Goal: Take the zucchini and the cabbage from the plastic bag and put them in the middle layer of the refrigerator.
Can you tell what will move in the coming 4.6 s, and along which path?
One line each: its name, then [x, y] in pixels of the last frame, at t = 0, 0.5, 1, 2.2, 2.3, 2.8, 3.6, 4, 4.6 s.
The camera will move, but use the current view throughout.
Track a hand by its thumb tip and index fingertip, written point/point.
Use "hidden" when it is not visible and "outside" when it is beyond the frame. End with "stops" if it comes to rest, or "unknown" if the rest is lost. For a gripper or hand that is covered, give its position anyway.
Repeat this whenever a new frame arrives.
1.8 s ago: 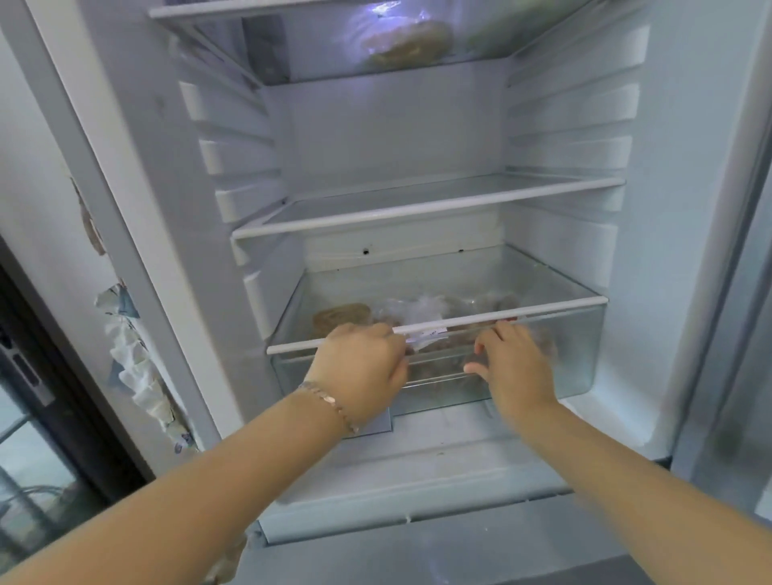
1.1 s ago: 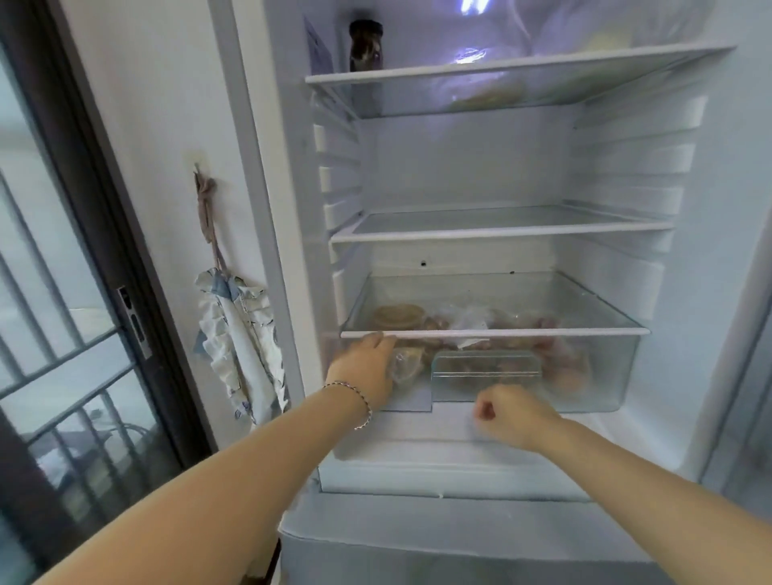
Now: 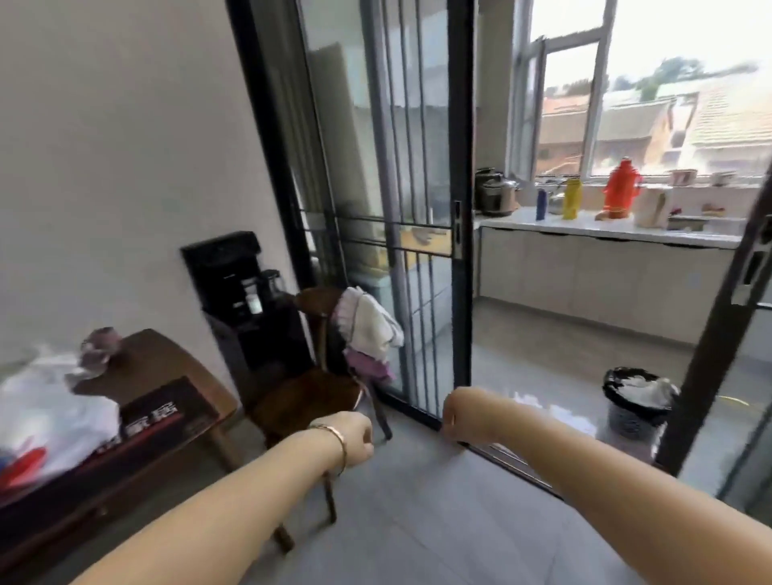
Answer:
wrapped green cabbage: hidden [15, 376] [15, 376] [4, 374] outside outside outside outside outside
white plastic shopping bag: [48, 422] [48, 422] [3, 445] outside stops
left hand: [365, 442]/[362, 445] [30, 459]/[32, 471] outside outside outside outside outside outside outside
right hand: [432, 425]/[439, 427] [116, 418]/[130, 418] [20, 358]/[25, 359] outside/[2, 347] outside outside/[14, 351] outside outside outside/[6, 339]

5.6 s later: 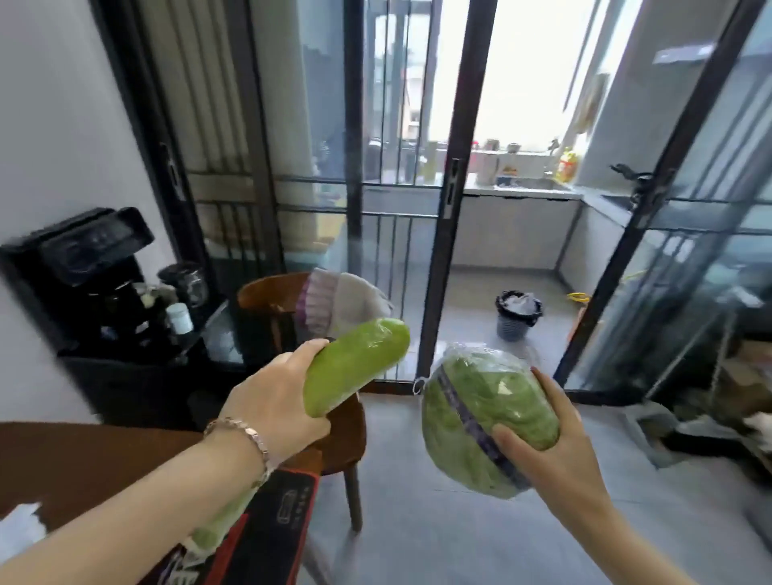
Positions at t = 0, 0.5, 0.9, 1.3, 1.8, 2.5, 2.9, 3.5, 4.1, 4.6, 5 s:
wrapped green cabbage: [487, 419] outside outside outside outside outside outside outside outside outside outside
long green zucchini: [308, 404] outside outside outside outside outside outside outside outside outside outside
left hand: [318, 416]/[326, 336] outside outside outside outside outside outside outside outside outside outside
right hand: [484, 443]/[510, 358] outside outside outside outside outside outside outside outside outside outside

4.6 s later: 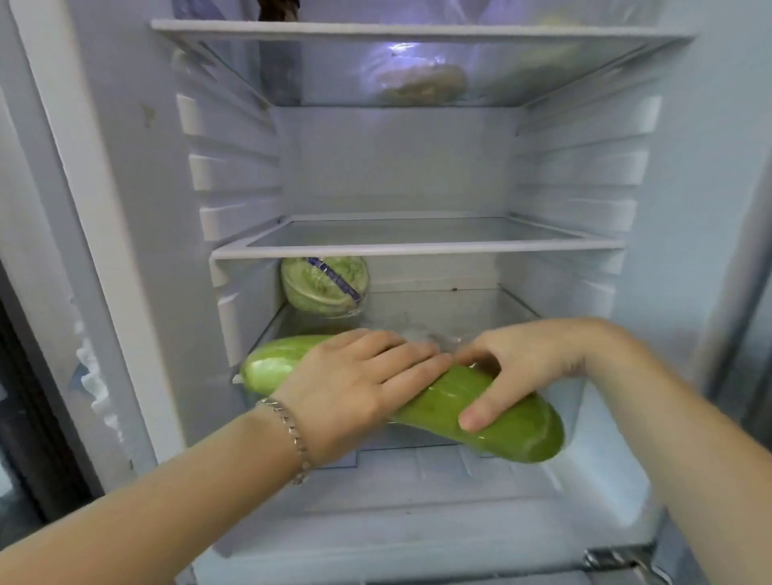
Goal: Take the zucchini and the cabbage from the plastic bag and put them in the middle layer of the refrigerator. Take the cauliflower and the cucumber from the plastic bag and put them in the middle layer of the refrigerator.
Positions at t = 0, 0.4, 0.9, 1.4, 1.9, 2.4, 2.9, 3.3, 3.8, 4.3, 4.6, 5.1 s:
long green zucchini: [410, 396] [520, 350] [503, 298] [505, 300] [522, 312] stops
left hand: [403, 388]/[444, 347] [395, 357]/[388, 316] [378, 369]/[374, 374] [380, 362]/[382, 343] outside unknown
right hand: [451, 437]/[435, 404] [503, 392]/[498, 333] [490, 312]/[509, 299] [483, 344]/[498, 314] outside unknown

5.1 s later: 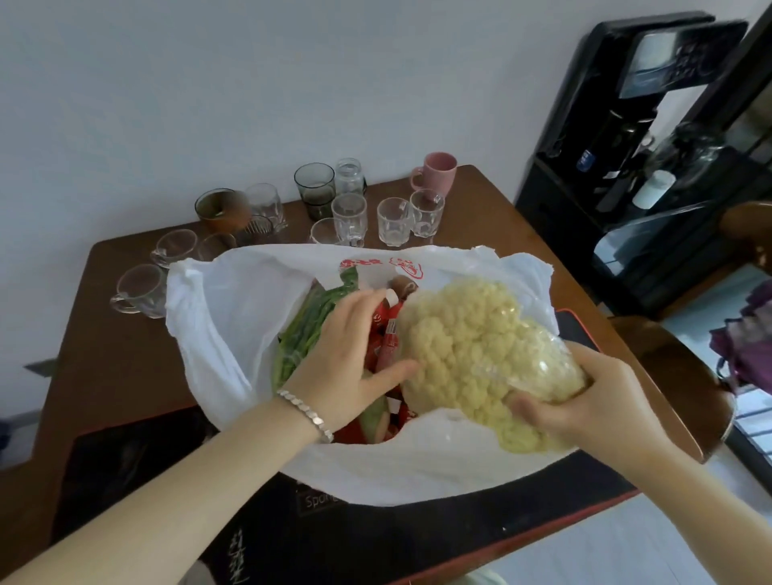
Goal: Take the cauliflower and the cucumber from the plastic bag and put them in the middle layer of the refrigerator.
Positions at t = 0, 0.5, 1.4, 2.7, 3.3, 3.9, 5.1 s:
wrapped cauliflower: [485, 359] [487, 357] [545, 335] hidden hidden hidden hidden
short pale green cucumber: [374, 420] [372, 405] [352, 256] hidden hidden hidden hidden
left hand: [414, 367]/[390, 291] [355, 409]/[394, 376] [414, 303]/[395, 257] unknown
right hand: [503, 405]/[521, 372] [498, 389]/[517, 368] [548, 377]/[619, 363] unknown

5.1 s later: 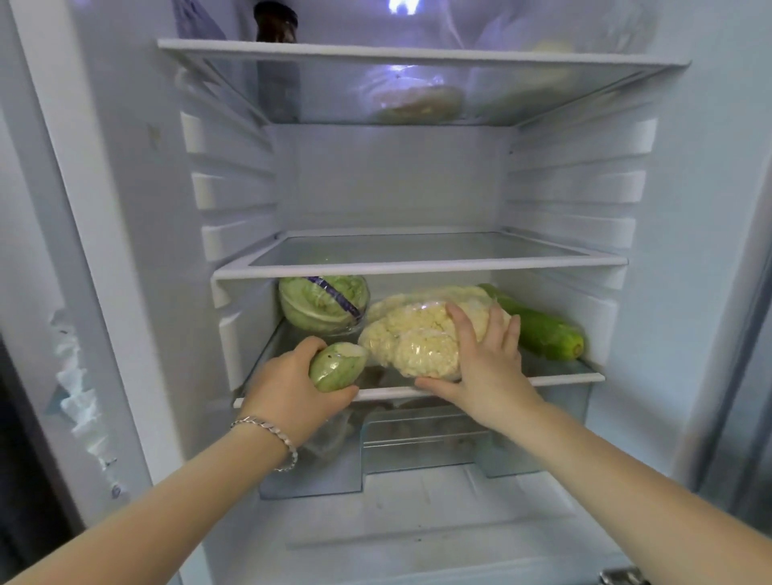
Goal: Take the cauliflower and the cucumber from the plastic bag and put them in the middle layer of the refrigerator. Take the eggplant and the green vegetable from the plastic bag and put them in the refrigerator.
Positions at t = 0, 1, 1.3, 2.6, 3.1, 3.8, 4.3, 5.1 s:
wrapped cauliflower: [428, 334] [432, 300] [428, 302] hidden hidden hidden hidden hidden
short pale green cucumber: [337, 365] [459, 336] [490, 333] hidden hidden hidden hidden hidden
left hand: [361, 382]/[333, 346] [440, 383]/[410, 303] [406, 335]/[420, 299] unknown
right hand: [411, 378]/[448, 298] [439, 352]/[450, 317] [481, 365]/[502, 335] unknown

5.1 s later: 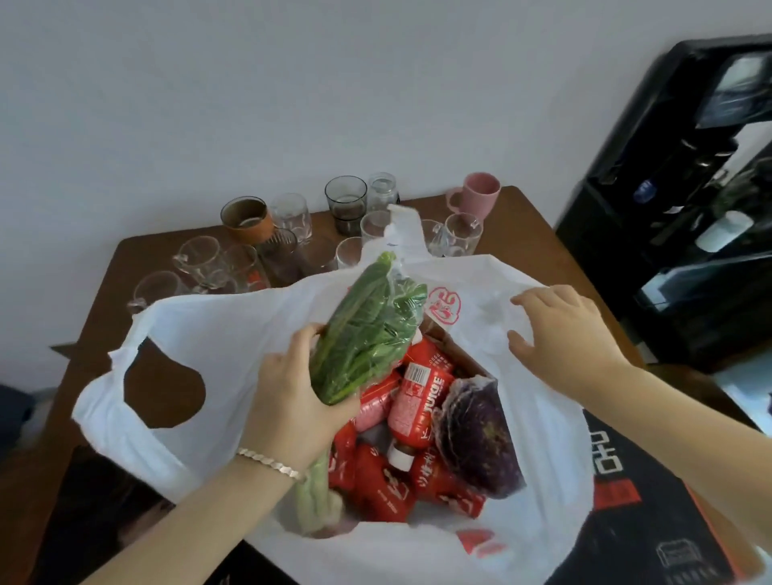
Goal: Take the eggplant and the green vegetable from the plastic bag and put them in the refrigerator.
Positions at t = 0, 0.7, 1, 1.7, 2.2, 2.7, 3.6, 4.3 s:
wrapped leafy green vegetable: [356, 356] [369, 383] [370, 383] [386, 395] outside hidden hidden hidden
wrapped round purple eggplant: [480, 434] [484, 451] [497, 457] [495, 457] outside hidden hidden hidden
white plastic shopping bag: [362, 422] [377, 428] [377, 428] [377, 428] [377, 428] hidden hidden hidden
left hand: [364, 396]/[329, 330] [379, 424]/[338, 347] [376, 428]/[336, 350] [389, 443]/[351, 362] [659, 373]/[724, 234] unknown
right hand: [504, 327]/[507, 298] [510, 473]/[439, 394] [529, 490]/[453, 406] [501, 493]/[458, 412] outside unknown

